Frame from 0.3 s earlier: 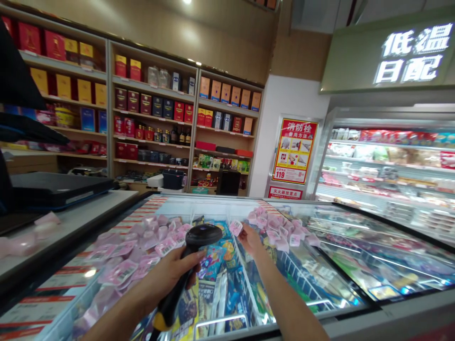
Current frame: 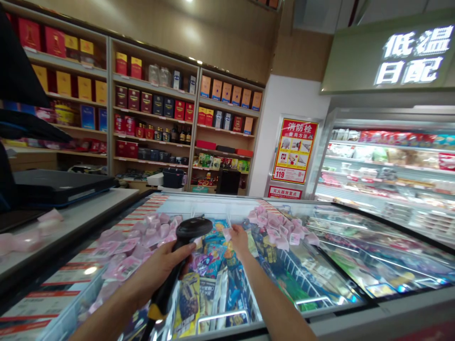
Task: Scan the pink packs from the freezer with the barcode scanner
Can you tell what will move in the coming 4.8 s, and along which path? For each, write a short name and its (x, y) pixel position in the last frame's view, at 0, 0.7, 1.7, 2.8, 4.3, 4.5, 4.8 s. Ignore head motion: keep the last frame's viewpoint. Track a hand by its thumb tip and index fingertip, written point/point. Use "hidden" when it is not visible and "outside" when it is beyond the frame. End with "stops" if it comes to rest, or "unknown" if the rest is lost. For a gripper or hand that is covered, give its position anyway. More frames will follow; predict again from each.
black and yellow barcode scanner: (180, 253) (206, 256) (213, 251) (189, 247) (184, 248) (190, 248) (205, 247)
left hand: (199, 243)/(192, 261) (221, 247)/(215, 261) (229, 241)/(223, 256) (204, 237)/(200, 254) (201, 240)/(195, 258) (206, 238)/(201, 256) (220, 237)/(214, 252)

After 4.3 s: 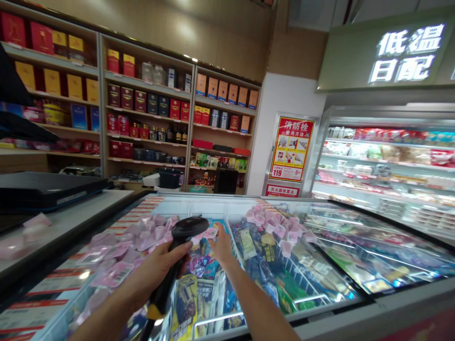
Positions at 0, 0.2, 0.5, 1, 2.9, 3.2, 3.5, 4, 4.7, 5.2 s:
black and yellow barcode scanner: (177, 252) (184, 251) (200, 249) (209, 247) hidden (201, 241) (178, 260) (180, 280) (175, 277) (187, 262)
small pink pack: hidden hidden hidden hidden (250, 223) (259, 240) (263, 256) (263, 256) (235, 249) (228, 240)
left hand: (195, 242)/(189, 261) (200, 240)/(195, 259) (216, 239)/(209, 255) (223, 237)/(218, 249) unknown

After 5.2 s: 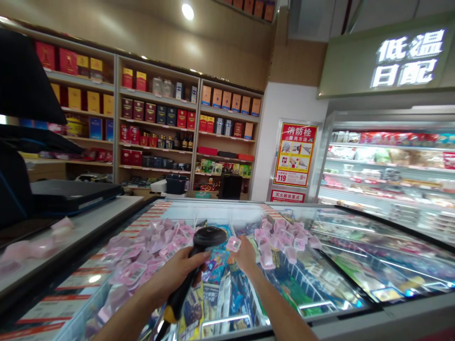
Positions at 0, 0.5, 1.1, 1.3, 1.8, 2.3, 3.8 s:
black and yellow barcode scanner: (196, 260) (189, 263) (174, 256) (164, 254) (178, 256) (194, 261) (179, 265)
small pink pack: (233, 244) (231, 240) (223, 237) (196, 244) hidden hidden hidden
left hand: (211, 251)/(205, 267) (207, 253)/(200, 270) (190, 246)/(186, 260) (181, 243)/(178, 259) (193, 247)/(190, 261) (210, 254)/(204, 266) (194, 253)/(190, 268)
right hand: (235, 248)/(236, 242) (234, 244)/(235, 240) (224, 243)/(227, 231) (202, 234)/(208, 228) unknown

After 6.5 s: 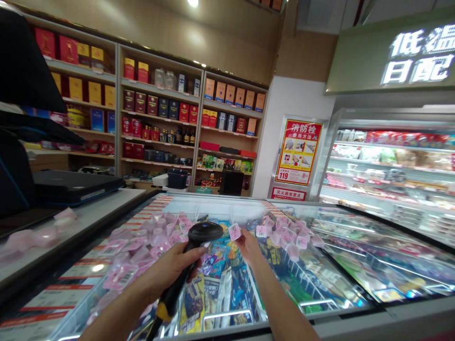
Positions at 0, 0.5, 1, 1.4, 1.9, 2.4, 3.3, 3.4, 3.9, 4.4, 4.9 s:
black and yellow barcode scanner: (191, 257) (180, 252) (186, 253) (200, 252) (202, 255) (193, 253) (212, 247) (212, 248) (203, 251) (198, 250) (195, 247)
small pink pack: (235, 231) (208, 237) (205, 241) hidden hidden hidden hidden hidden hidden hidden hidden
small pink pack: (262, 231) (262, 231) (262, 231) (261, 229) (240, 230) (227, 232) hidden hidden hidden hidden hidden
small pink pack: hidden hidden hidden hidden hidden hidden (257, 226) (251, 226) (239, 230) (236, 232) hidden
left hand: (207, 245)/(201, 261) (199, 243)/(192, 255) (202, 246)/(197, 257) (217, 244)/(209, 257) (218, 246)/(211, 261) (210, 244)/(203, 256) (227, 240)/(220, 254) (227, 240)/(220, 254) (218, 244)/(210, 261) (214, 242)/(207, 257) (210, 239)/(205, 251)
right hand: (241, 227)/(238, 229) (218, 229)/(216, 227) (220, 225)/(224, 218) (263, 231)/(260, 227) (243, 229)/(241, 230) (230, 231)/(228, 234) (259, 227)/(257, 222) (257, 225)/(253, 221) (245, 227)/(244, 226) (240, 229)/(238, 227) unknown

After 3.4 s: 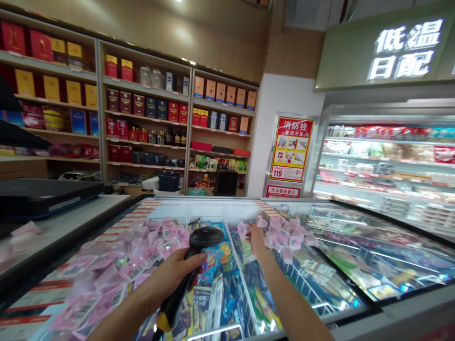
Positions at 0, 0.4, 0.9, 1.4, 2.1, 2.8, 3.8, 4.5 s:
black and yellow barcode scanner: (192, 262) (179, 268) (174, 267) (171, 263) (192, 263) (184, 271) (172, 268) (152, 264)
small pink pack: (242, 229) (229, 235) (227, 237) hidden hidden hidden hidden hidden
small pink pack: hidden hidden hidden hidden (273, 237) (233, 235) (221, 237) (205, 234)
left hand: (209, 252)/(202, 269) (197, 258)/(189, 279) (193, 256)/(185, 274) (190, 251)/(184, 267) (209, 248)/(202, 265) (204, 259)/(195, 275) (188, 255)/(186, 274) (171, 251)/(168, 267)
right hand: (249, 228)/(245, 224) (235, 231)/(234, 230) (230, 233)/(228, 232) unknown

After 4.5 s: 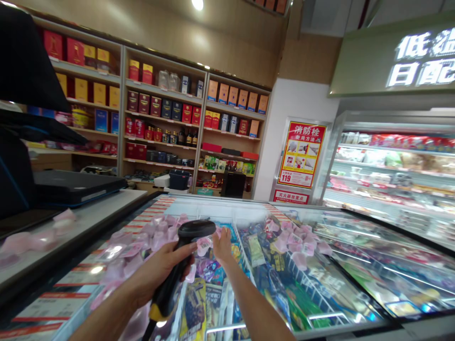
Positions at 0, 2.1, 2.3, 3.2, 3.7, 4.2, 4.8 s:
black and yellow barcode scanner: (183, 255) (190, 257) (193, 257) (211, 259) (208, 262) (210, 256) (227, 256)
small pink pack: hidden hidden hidden (257, 234) (245, 232) hidden hidden
left hand: (199, 244)/(196, 259) (208, 247)/(202, 264) (208, 247)/(205, 263) (229, 251)/(220, 265) (225, 254)/(217, 272) (226, 245)/(219, 259) (241, 246)/(234, 256)
right hand: (214, 234)/(220, 227) (224, 241)/(225, 229) (222, 243)/(221, 226) (262, 232)/(259, 228) (250, 229)/(248, 229) unknown

